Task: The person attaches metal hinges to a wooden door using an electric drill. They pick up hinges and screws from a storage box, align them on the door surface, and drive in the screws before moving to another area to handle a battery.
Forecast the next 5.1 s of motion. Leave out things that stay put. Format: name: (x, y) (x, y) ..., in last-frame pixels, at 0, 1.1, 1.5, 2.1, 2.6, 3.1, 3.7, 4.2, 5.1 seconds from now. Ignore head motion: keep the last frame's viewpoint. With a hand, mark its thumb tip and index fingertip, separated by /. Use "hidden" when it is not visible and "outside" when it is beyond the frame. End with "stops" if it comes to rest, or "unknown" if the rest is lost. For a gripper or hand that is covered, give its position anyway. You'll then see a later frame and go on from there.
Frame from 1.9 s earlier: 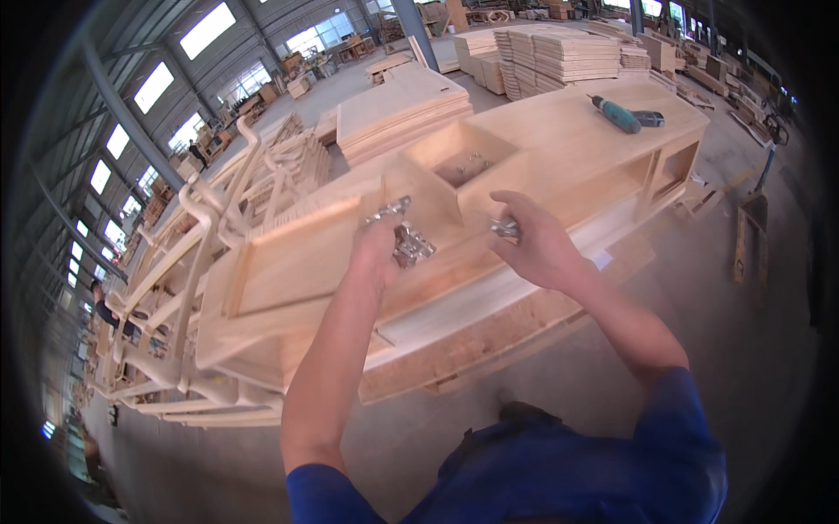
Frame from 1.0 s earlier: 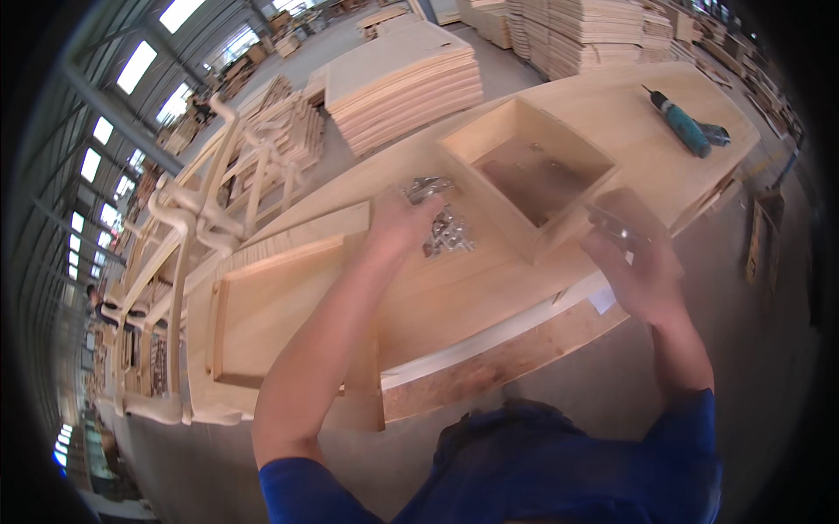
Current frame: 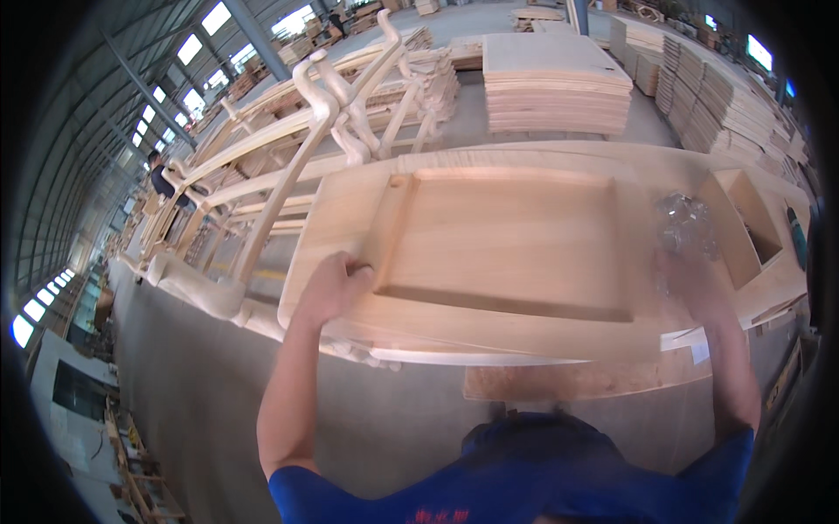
teal cordless drill: (798, 236) (798, 236) (787, 245) (773, 236) (743, 221) (613, 232) (637, 264) (637, 256) (630, 255)
metal cabinet hinge: hidden (600, 204) (547, 157) (348, 219) (390, 188) (403, 192) stops
wooden cabinet door: (501, 246) (522, 249) stops
left hand: (370, 274)/(359, 273) (609, 253)/(603, 222) (543, 194)/(530, 174) (342, 226)/(347, 228) (376, 202)/(378, 191) (385, 203)/(386, 197) (374, 207)/(394, 191) (374, 214)/(403, 195) (374, 217)/(400, 196)
right hand: (662, 255)/(658, 257) (776, 263)/(770, 251) (803, 269)/(798, 246) unknown

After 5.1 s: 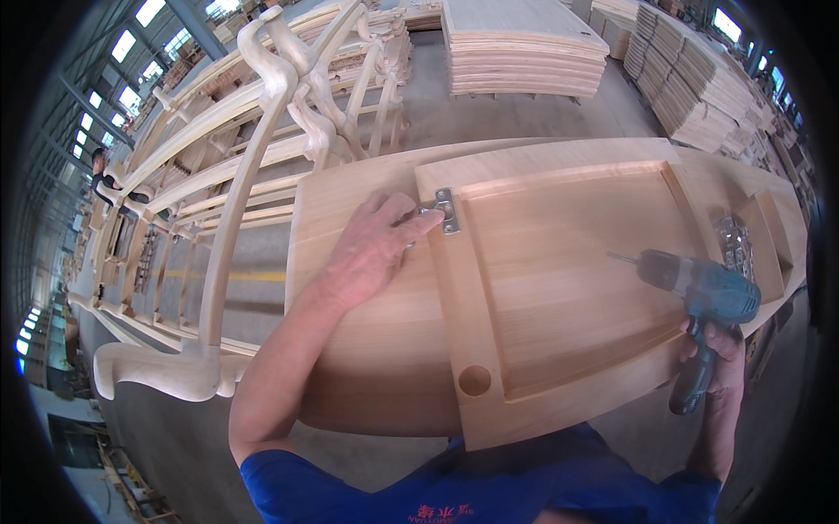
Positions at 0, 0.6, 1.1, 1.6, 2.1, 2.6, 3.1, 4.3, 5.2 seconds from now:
teal cordless drill: (711, 292) (779, 342) (786, 386) (777, 399) (780, 396) (795, 341) (763, 314) (610, 135) (532, 104)
small metal screw: hidden hidden hidden hidden hidden (730, 231) (686, 208) (466, 178) (453, 197)
left hand: (396, 241)/(442, 214) (506, 169)/(525, 141) (763, 216)/(766, 210) (751, 223)/(748, 222) (755, 215)/(752, 210) (779, 237)/(777, 236) (717, 217)/(708, 216) (421, 230)/(426, 208) (422, 230)/(433, 207)
right hand: (711, 326)/(697, 305) (767, 366)/(760, 335) (774, 404)/(773, 380) (765, 412)/(764, 393) (768, 406)/(764, 388) (775, 358)/(771, 334) (743, 342)/(741, 302) (615, 198)/(607, 166) (574, 172)/(542, 122)

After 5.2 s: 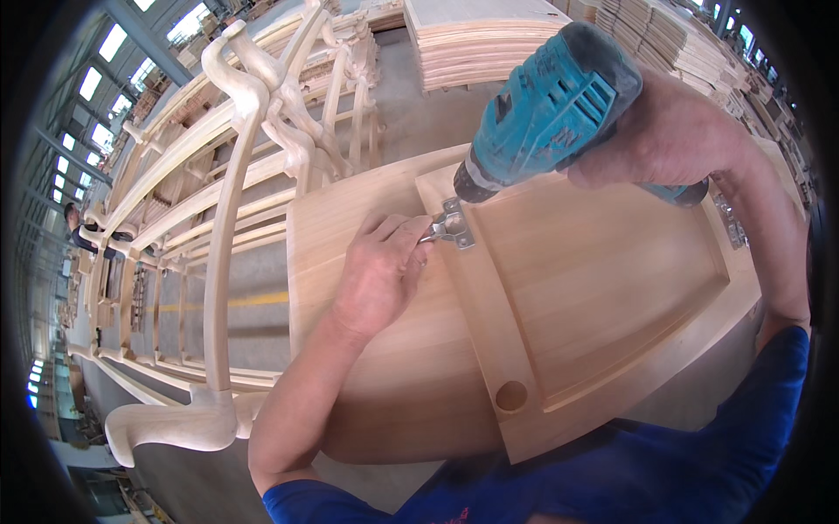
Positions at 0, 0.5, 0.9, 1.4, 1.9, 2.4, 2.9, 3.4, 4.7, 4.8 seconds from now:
teal cordless drill: (551, 111) (500, 93) (453, 89) (447, 88) (441, 89) (434, 95) (435, 97) (706, 27) hidden hidden
left hand: (423, 247)/(434, 222) (421, 246)/(429, 221) (421, 250)/(429, 223) (423, 247)/(430, 224) (420, 249)/(428, 225) (422, 245)/(430, 224) (419, 245)/(427, 222) (403, 233)/(402, 206) (733, 174)/(728, 167) (733, 174)/(727, 168)
right hand: (589, 177)/(549, 124) (552, 161)/(502, 119) (534, 156)/(489, 133) (499, 137)/(471, 124) (522, 140)/(502, 130) (542, 115)/(533, 111) (545, 135)/(533, 127) (731, 103)/(717, 84) unknown

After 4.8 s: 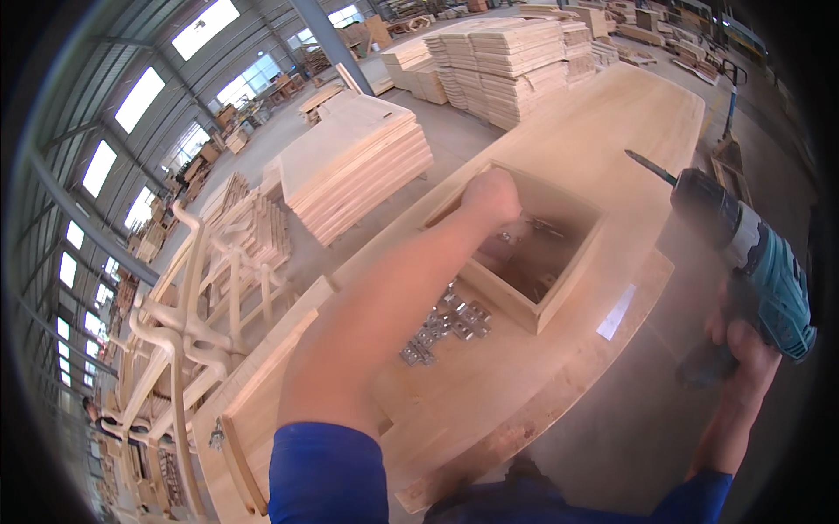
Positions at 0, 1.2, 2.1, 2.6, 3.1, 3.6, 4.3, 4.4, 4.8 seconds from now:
teal cordless drill: (764, 272) (434, 394) (234, 461) (192, 428) (175, 412) (167, 413) stops
small metal screw: hidden (248, 378) (190, 449) (212, 434) (232, 431) (232, 432) (185, 452) stops
left hand: (507, 201)/(499, 200) (238, 376)/(238, 364) (185, 449)/(185, 443) (209, 440)/(212, 436) (228, 431)/(229, 430) (229, 432)/(229, 434) (225, 435)/(220, 428) (228, 438)/(224, 431) (231, 436)/(229, 429)
right hand: (735, 328)/(737, 272) (426, 429)/(410, 403) (253, 485)/(238, 467) (217, 463)/(208, 449) (191, 437)/(184, 415) (182, 438)/(178, 419) (177, 435)/(176, 421) stops

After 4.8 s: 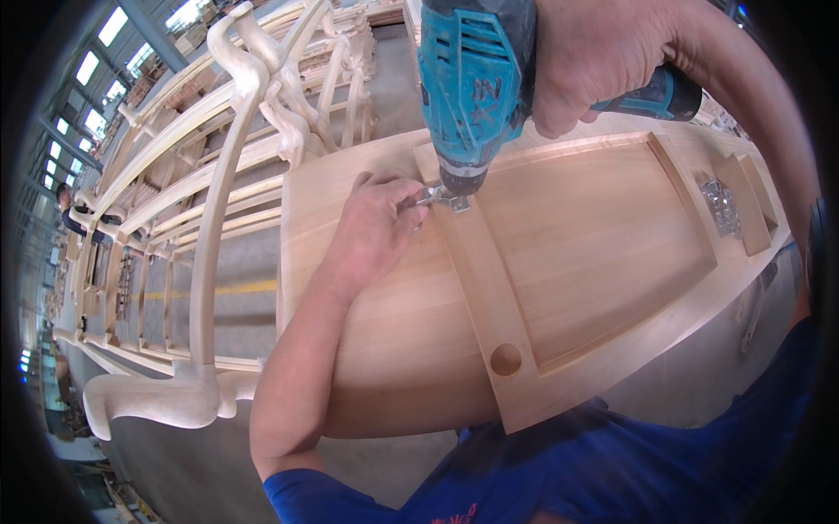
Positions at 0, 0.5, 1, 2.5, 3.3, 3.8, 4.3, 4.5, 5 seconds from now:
teal cordless drill: (477, 79) (461, 82) (456, 70) (524, 53) (729, 117) (772, 213) (380, 501) outside outside
metal cabinet hinge: (440, 196) (431, 198) (436, 200) (447, 188) (427, 172) (427, 172) (427, 172) (427, 172) hidden
left hand: (415, 213)/(417, 199) (414, 215)/(415, 200) (416, 217)/(417, 204) (449, 201)/(447, 190) (504, 238)/(505, 228) (669, 347)/(640, 300) outside/(448, 509) outside outside
right hand: (518, 138)/(497, 121) (565, 132)/(550, 119) (553, 119)/(557, 108) (578, 123)/(558, 105) (734, 165)/(720, 149) (765, 278)/(729, 225) (411, 514)/(373, 508) outside outside

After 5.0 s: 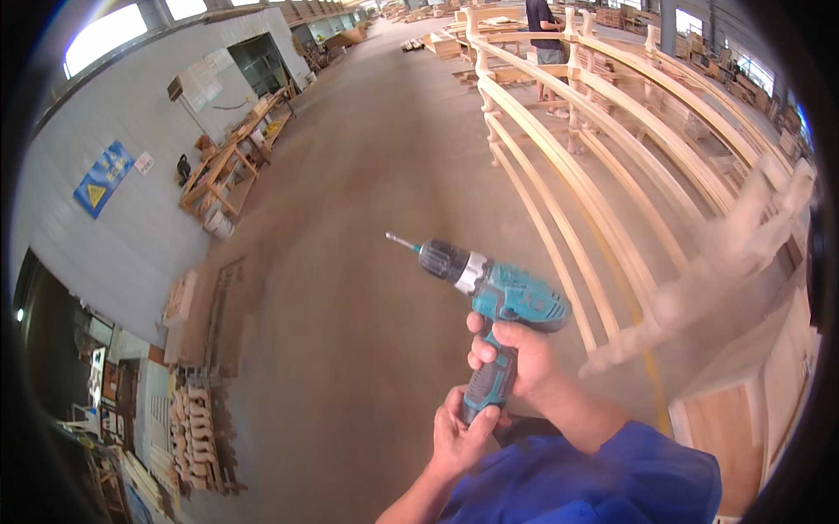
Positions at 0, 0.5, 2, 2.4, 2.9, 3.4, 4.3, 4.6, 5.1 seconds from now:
teal cordless drill: (509, 297) (422, 176) (432, 123) (448, 136) (424, 86) hidden hidden (358, 71) (335, 72)
black drill battery: hidden hidden (370, 89) (370, 96) (369, 86) (358, 70) (330, 69) (322, 67) (305, 73)
left hand: (496, 407)/(487, 398) (401, 237)/(404, 242) (370, 87)/(372, 90) (369, 95)/(371, 97) (369, 85)/(371, 86) (357, 70)/(359, 70) (328, 69)/(331, 69) (320, 68)/(322, 68) (303, 73)/(305, 73)
right hand: (502, 328)/(482, 305) (401, 187)/(395, 179) (430, 124)/(434, 126) (446, 136)/(449, 139) (422, 87)/(425, 88) (408, 80)/(410, 80) (368, 72)/(369, 72) (358, 72)/(360, 72) (335, 72)/(337, 72)

